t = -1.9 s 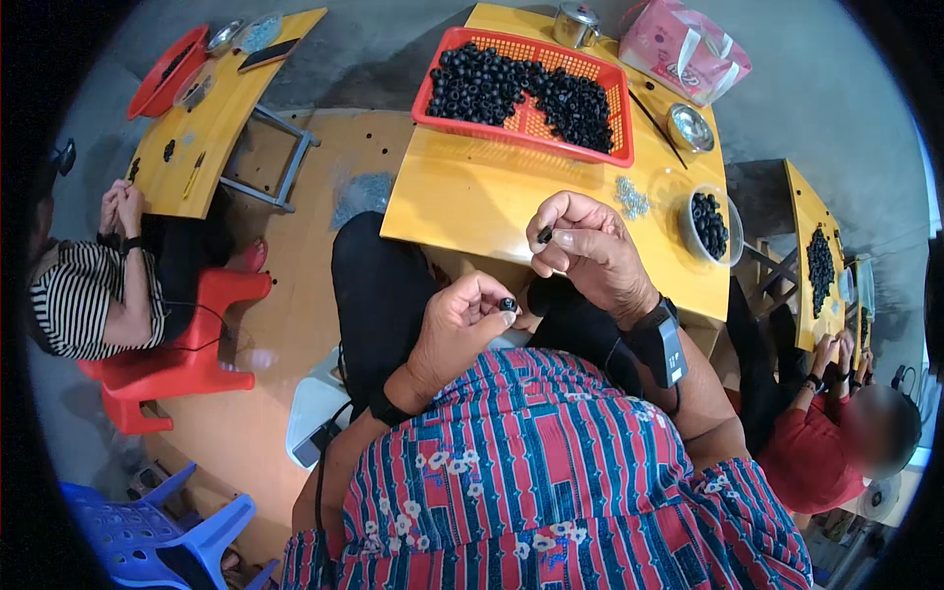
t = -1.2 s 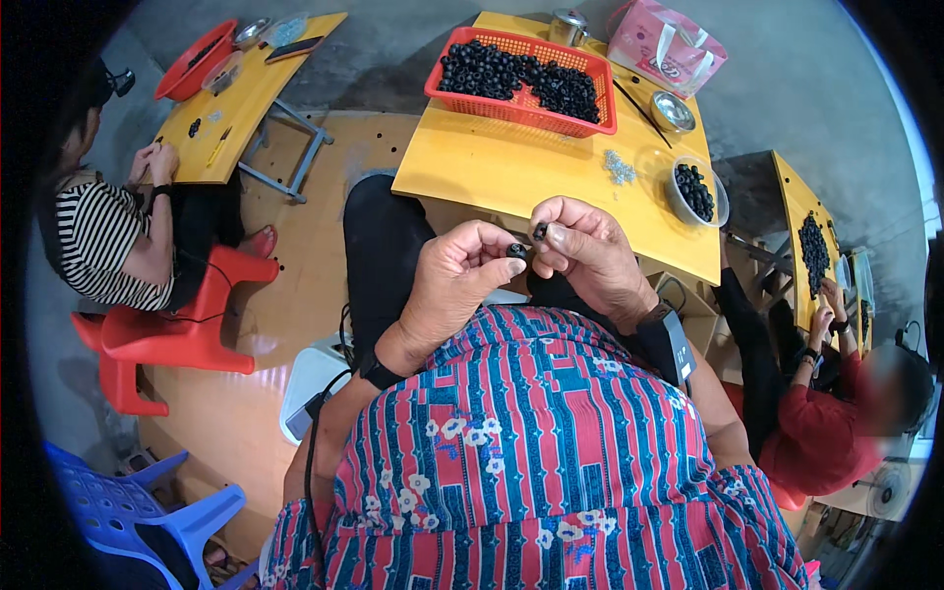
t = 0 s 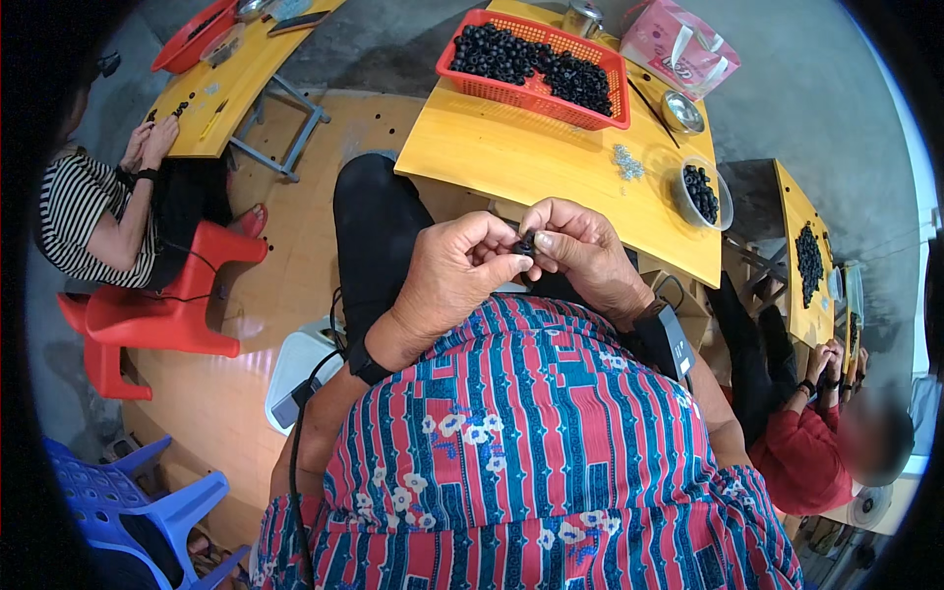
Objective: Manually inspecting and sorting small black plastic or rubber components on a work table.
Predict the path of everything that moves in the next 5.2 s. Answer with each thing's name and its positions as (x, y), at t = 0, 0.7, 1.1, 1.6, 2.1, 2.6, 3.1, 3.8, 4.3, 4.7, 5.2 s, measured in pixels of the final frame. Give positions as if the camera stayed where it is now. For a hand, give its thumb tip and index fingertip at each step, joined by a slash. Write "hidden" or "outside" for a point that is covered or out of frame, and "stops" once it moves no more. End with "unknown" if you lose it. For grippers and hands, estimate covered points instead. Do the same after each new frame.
right hand: (538, 234)/(524, 235) (535, 234)/(523, 233) (531, 241)/(523, 237) (534, 239)/(524, 236) (534, 242)/(525, 239) (531, 253)/(526, 249) (531, 256)/(523, 249) (530, 248)/(521, 245) (528, 249)/(515, 259) (522, 248)/(522, 270) (528, 241)/(524, 269)

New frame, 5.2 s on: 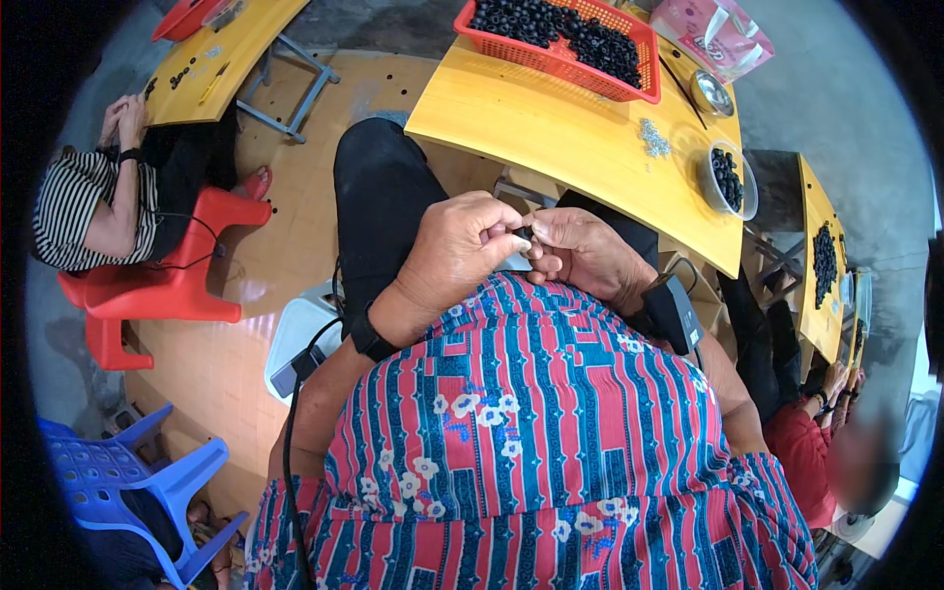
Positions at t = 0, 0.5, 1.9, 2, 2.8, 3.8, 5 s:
black round plastic cap: (522, 233) (522, 233) (633, 169) (650, 165) hidden hidden hidden
left hand: (513, 239)/(517, 226) (517, 241)/(520, 229) (514, 244)/(522, 212) (508, 247)/(517, 215) (541, 240)/(555, 213) (542, 245)/(555, 224) (545, 208)/(554, 190)
right hand: (540, 217)/(533, 245) (536, 221)/(536, 252) (624, 186)/(620, 183) (645, 177)/(642, 175) (638, 89)/(633, 74) (551, 81)/(550, 79) (561, 202)/(551, 218)

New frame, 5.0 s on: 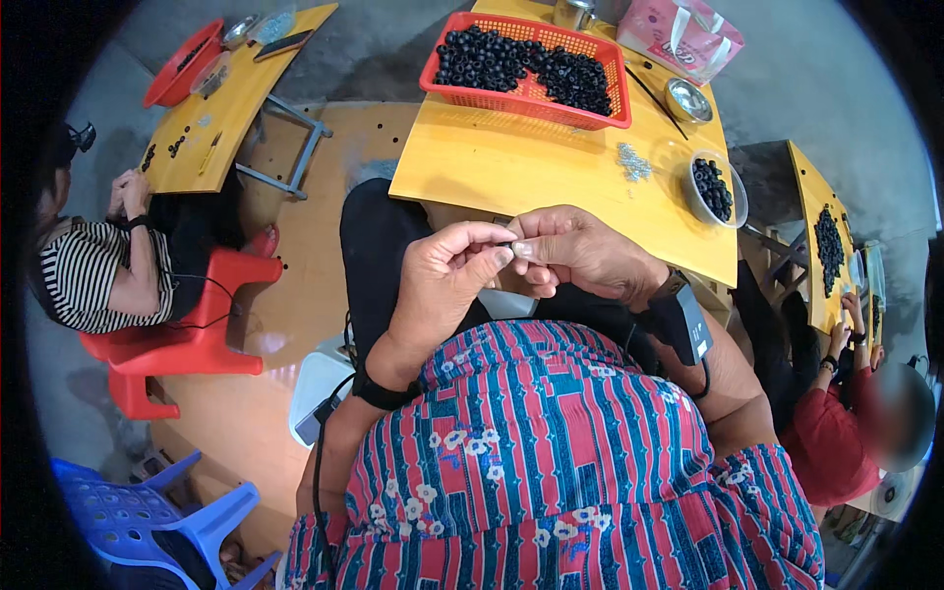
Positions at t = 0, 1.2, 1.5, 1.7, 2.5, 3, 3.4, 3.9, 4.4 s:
black round plastic cap: (507, 246) (494, 252) (491, 256) (500, 261) (509, 260) (509, 256) (514, 265) (516, 263) (500, 274)
tiny silver metal piece: hidden hidden hidden hidden hidden (523, 238) (513, 258) hidden hidden
left hand: (503, 254)/(511, 236) (483, 258)/(497, 246) (484, 256)/(492, 254) (494, 262)/(498, 258) (502, 262)/(508, 258) (501, 261)/(510, 252) (508, 269)/(514, 258) (511, 269)/(518, 261) (497, 280)/(500, 271)
right hand: (515, 247)/(510, 261) (504, 268)/(497, 250) (548, 237)/(547, 221) (622, 210)/(628, 200) (635, 191)/(634, 186) (538, 234)/(525, 228) (526, 255)/(516, 252) (522, 253)/(516, 256) (572, 119)/(570, 120)

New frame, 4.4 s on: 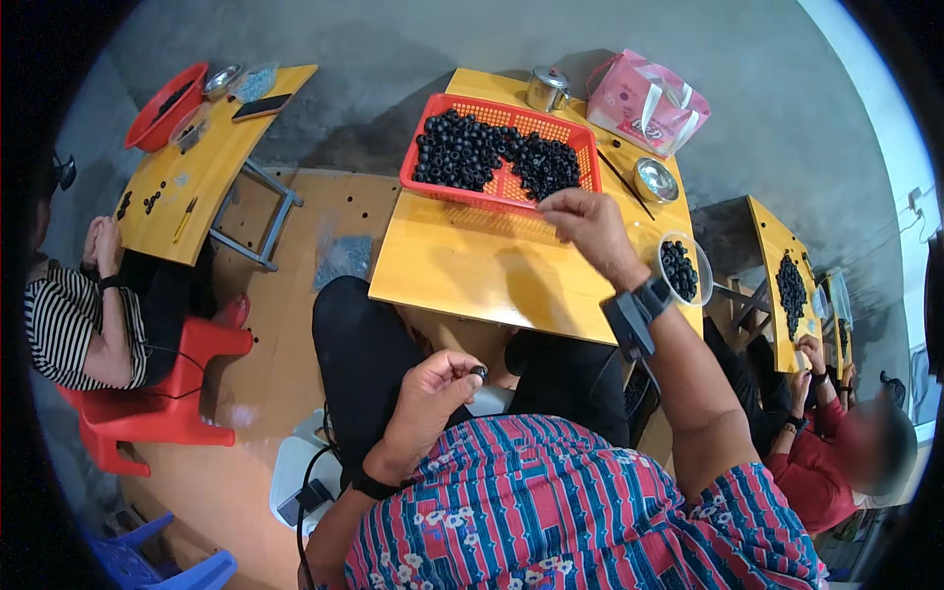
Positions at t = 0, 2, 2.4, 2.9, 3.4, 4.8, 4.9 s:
black round plastic cap: (479, 372) (480, 365) (492, 357) (496, 367) (494, 366) (489, 361) (488, 360)
small black plastic insert: hidden (520, 212) (520, 310) (512, 356) (509, 354) (500, 355) (498, 357)
left hand: (476, 378)/(480, 369) (478, 372)/(480, 364) (487, 363)/(491, 354) stops
right hand: (545, 214)/(543, 214) (529, 211)/(523, 207) (534, 309)/(513, 298) (527, 353)/(512, 340) (518, 359)/(512, 341) (513, 361)/(505, 353) (513, 360)/(504, 355)

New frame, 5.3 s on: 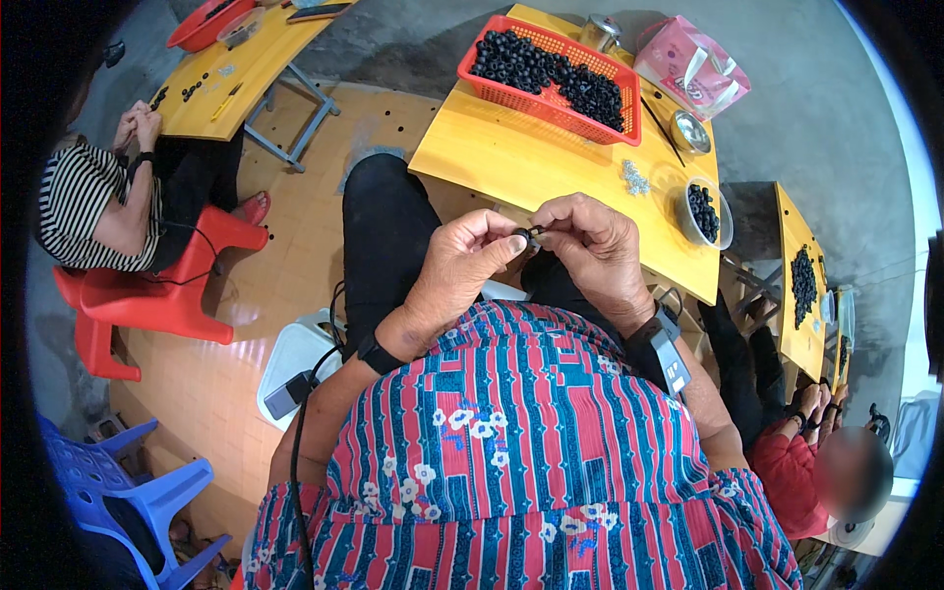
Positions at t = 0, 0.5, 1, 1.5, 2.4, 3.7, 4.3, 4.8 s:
black round plastic cap: (522, 236) (518, 236) (517, 234) (516, 234) (519, 239) (526, 257) (523, 257) (514, 256)
left hand: (520, 243)/(521, 239) (516, 239)/(518, 238) (514, 239)/(516, 236) (511, 239)/(516, 232) (516, 247)/(520, 233) (519, 265)/(527, 248) (516, 265)/(526, 247) (531, 262)/(532, 235)
right hand: (545, 242)/(539, 228) (539, 243)/(534, 226) (539, 235)/(531, 221) (536, 227)/(528, 205) (544, 229)/(523, 249) (546, 247)/(526, 256) (539, 249)/(520, 261) (520, 262)/(514, 267)

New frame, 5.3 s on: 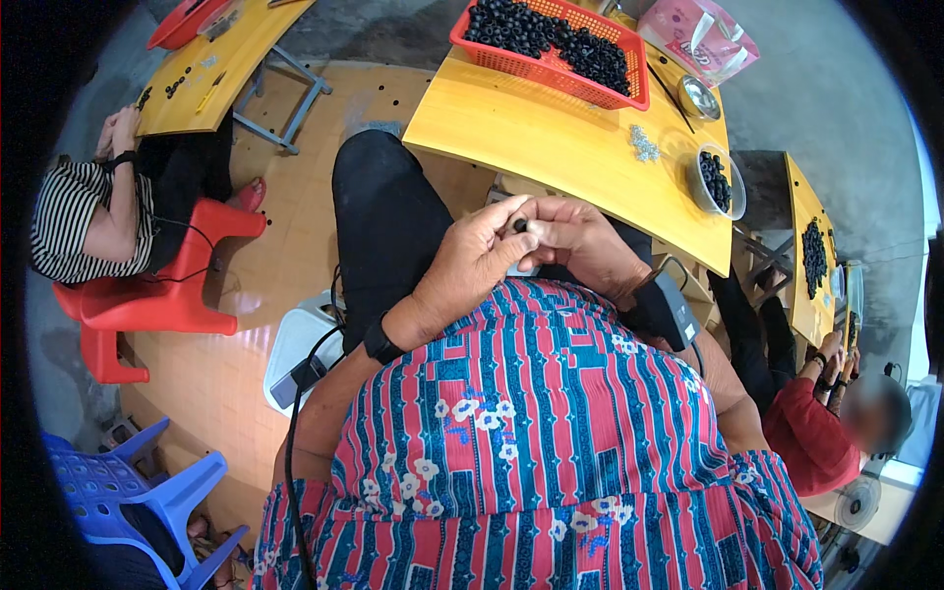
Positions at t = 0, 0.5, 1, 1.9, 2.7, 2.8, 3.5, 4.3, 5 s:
left hand: (531, 234)/(533, 202) (525, 235)/(538, 218) (520, 231)/(534, 215) (528, 235)/(534, 211) (503, 253)/(509, 223) (504, 255)/(510, 225) (519, 265)/(529, 240) stops
right hand: (530, 225)/(512, 231) (552, 213)/(525, 228) (544, 215)/(525, 234) (518, 232)/(507, 236) (726, 168)/(732, 164) (726, 165)/(732, 161) (560, 72)/(550, 60) (566, 54)/(567, 33) (571, 61)/(560, 43)

